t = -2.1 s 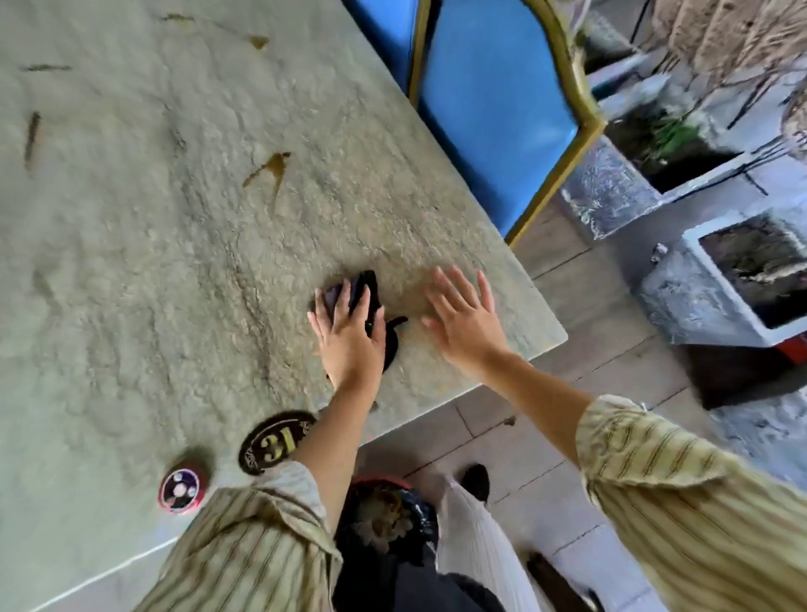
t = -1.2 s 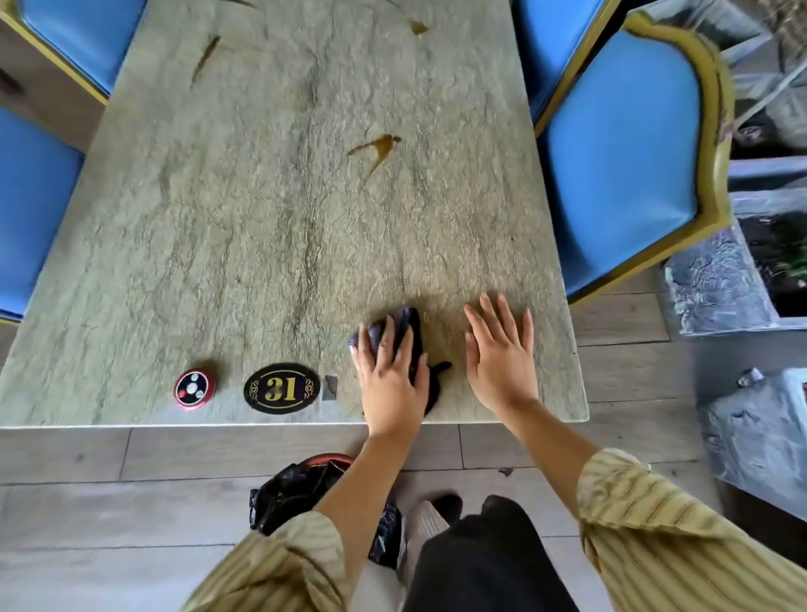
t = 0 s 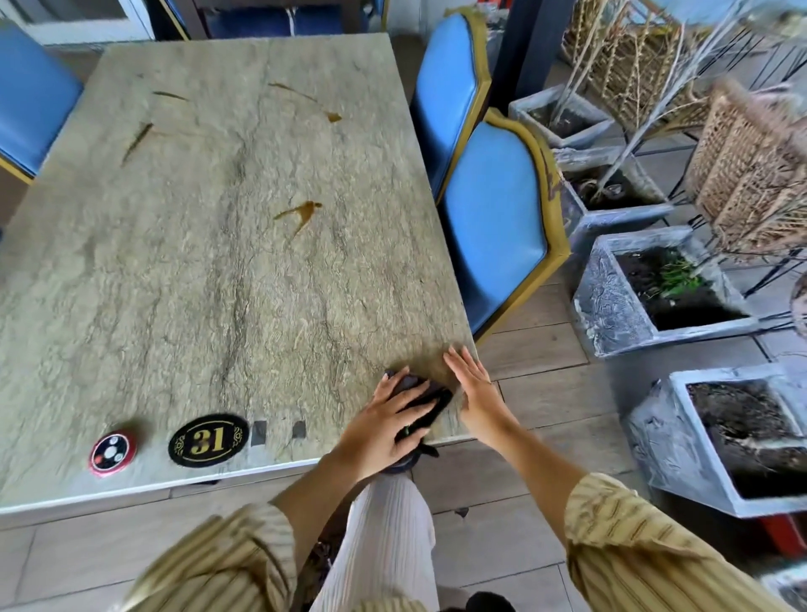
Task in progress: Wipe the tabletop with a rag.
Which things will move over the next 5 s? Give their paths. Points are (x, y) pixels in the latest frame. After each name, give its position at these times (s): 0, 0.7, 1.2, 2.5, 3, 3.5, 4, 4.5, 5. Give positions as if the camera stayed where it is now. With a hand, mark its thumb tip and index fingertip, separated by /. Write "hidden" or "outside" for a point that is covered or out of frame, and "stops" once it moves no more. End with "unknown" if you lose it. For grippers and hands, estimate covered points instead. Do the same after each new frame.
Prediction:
dark gray rag: (412, 416) (453, 384) (376, 305) (366, 316) (355, 259) (287, 285) (345, 279) (417, 331) (371, 217)
left hand: (426, 423)/(433, 395) (474, 388)/(480, 367) (395, 300)/(387, 283) (341, 393)/(303, 394) (348, 376)/(316, 381) (346, 381)/(315, 384) (341, 390)/(316, 390) (424, 397)/(391, 402) (430, 347)/(402, 388)
right hand: (473, 398)/(447, 351) (472, 324)/(460, 310) (449, 310)/(436, 286) (369, 355)/(339, 328) (346, 267)/(334, 258) (288, 298)/(270, 295) (353, 287)/(333, 290) (441, 329)/(425, 344) (379, 226)/(361, 231)

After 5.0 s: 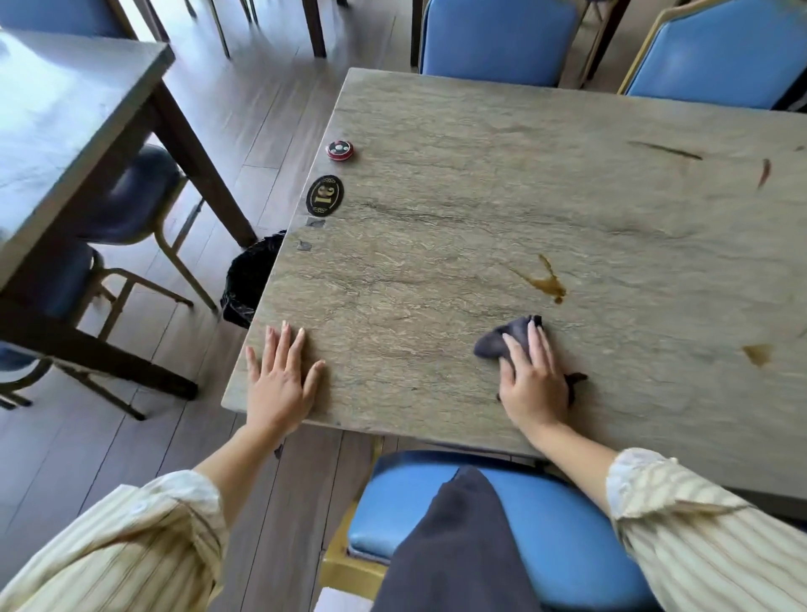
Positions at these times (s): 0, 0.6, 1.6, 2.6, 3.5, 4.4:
dark gray rag: (523, 353) (515, 335) (621, 301) (626, 235) (527, 214) (672, 291)
left hand: (320, 362)/(299, 329) (321, 353)/(302, 330) (444, 309)/(434, 282) (435, 307)/(424, 282) (435, 309)/(424, 283) (484, 319)/(485, 293)
right hand: (505, 358)/(506, 340) (505, 341)/(504, 323) (621, 289)/(631, 282) (610, 231)/(620, 223) (505, 213)/(509, 203) (657, 289)/(658, 284)

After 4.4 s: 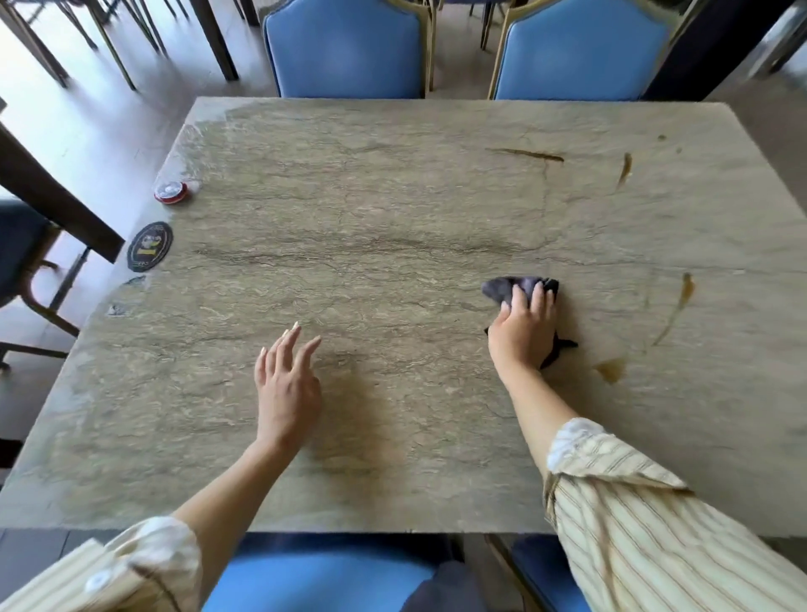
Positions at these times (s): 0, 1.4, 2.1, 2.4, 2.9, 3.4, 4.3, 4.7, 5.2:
dark gray rag: (523, 310) (501, 457) (803, 400) (667, 394) (584, 341) (703, 264) (637, 257) (504, 272) (586, 288)
left hand: (305, 375)/(312, 342) (384, 386)/(392, 361) (546, 385)/(536, 360) (536, 380)/(525, 354) (550, 378)/(522, 348) (551, 379)/(523, 349) (534, 378)/(518, 350) stops
right hand: (506, 310)/(512, 303) (492, 469)/(477, 444) (790, 395)/(784, 384) (660, 394)/(649, 375) (583, 349)/(568, 332) (687, 261)/(685, 254) (604, 255)/(609, 245) (499, 288)/(482, 271) (581, 300)/(566, 286)

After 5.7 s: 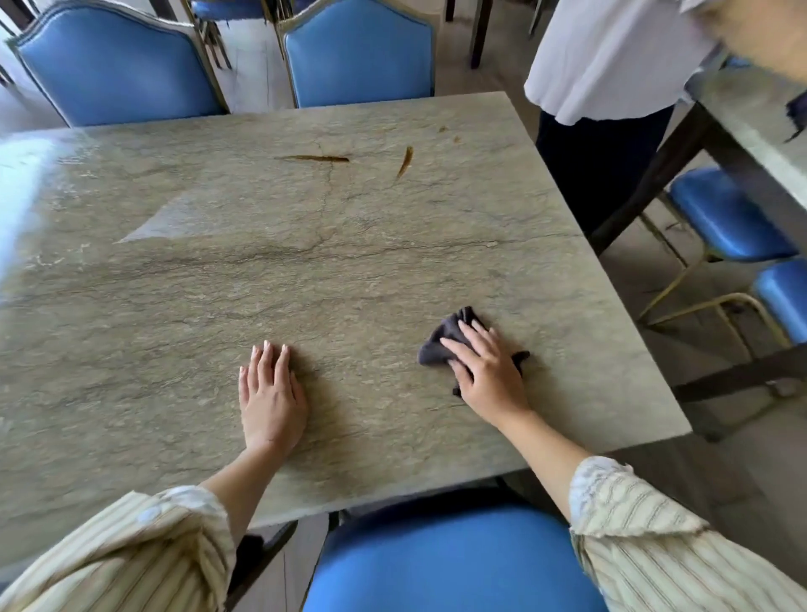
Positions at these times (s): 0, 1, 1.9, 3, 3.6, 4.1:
dark gray rag: (465, 348) (532, 394) (585, 334) (599, 338) (577, 341) (594, 345)
left hand: (285, 378)/(280, 349) (459, 374)/(453, 353) (460, 378)/(453, 353) (462, 380)/(455, 353) (464, 377)/(455, 353) (480, 386)/(453, 363)
right hand: (456, 359)/(450, 341) (535, 410)/(519, 388) (575, 348)/(565, 320) (589, 348)/(577, 331) (577, 352)/(556, 338) (603, 355)/(579, 355)

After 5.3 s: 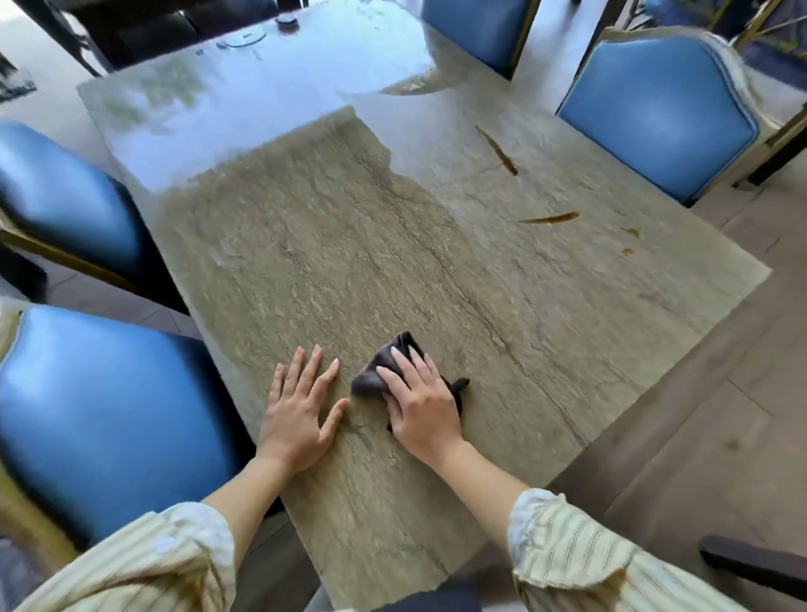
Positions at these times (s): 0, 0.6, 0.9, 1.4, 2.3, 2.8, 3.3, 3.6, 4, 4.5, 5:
dark gray rag: (403, 375) (499, 366) (491, 408) (493, 391) (629, 322) (640, 308) (704, 244) (685, 259) (643, 224) (619, 196) (537, 209)
left hand: (343, 399)/(333, 361) (393, 418)/(383, 393) (404, 419)/(390, 394) (407, 420)/(389, 393) (561, 377)/(524, 361) (578, 372)/(536, 365) (579, 336)/(539, 331) (562, 318)/(521, 316) (518, 294)/(478, 298) (506, 296)/(473, 289) (503, 299)/(472, 290)
right hand: (389, 391)/(384, 368) (494, 381)/(486, 358) (501, 415)/(482, 393) (488, 413)/(475, 388) (643, 329)/(618, 313) (651, 322)/(627, 308) (699, 261)/(692, 246) (684, 269)/(673, 260) (637, 219)/(629, 209) (607, 197)/(606, 186) (530, 211)/(522, 201)

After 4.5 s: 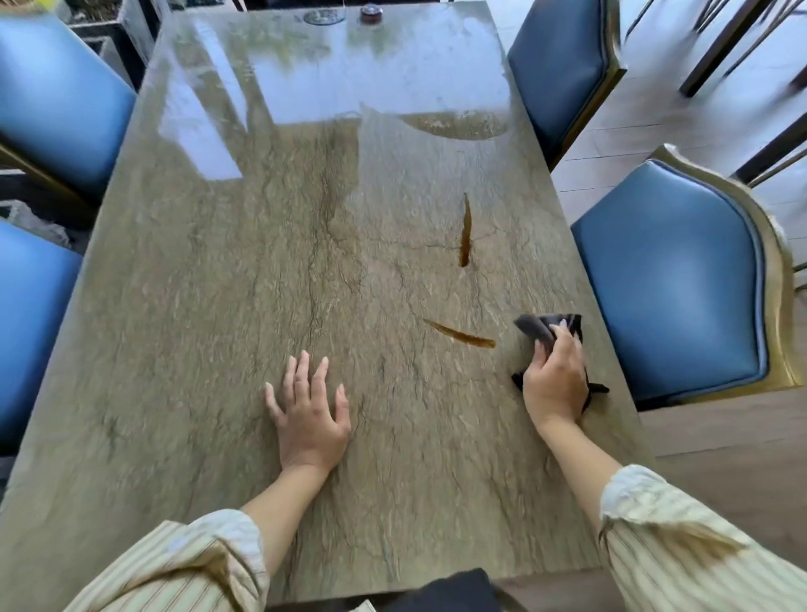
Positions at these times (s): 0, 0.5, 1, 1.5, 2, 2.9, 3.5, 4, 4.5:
dark gray rag: (554, 350) (447, 317) (371, 372) (420, 373) (553, 295) (555, 390) (535, 364) (520, 303) (497, 293)
left hand: (338, 392)/(321, 365) (335, 393)/(321, 366) (309, 391)/(311, 369) (363, 436)/(346, 407) (471, 434)/(436, 412) (516, 469)/(461, 440) (505, 462)/(463, 439) (535, 387)/(496, 379) (540, 376)/(496, 383)
right hand: (536, 343)/(549, 330) (433, 315)/(441, 299) (362, 404)/(349, 377) (408, 398)/(392, 376) (544, 307)/(532, 289) (552, 415)/(530, 391) (537, 389)/(514, 367) (529, 320)/(495, 300) (517, 308)/(479, 304)

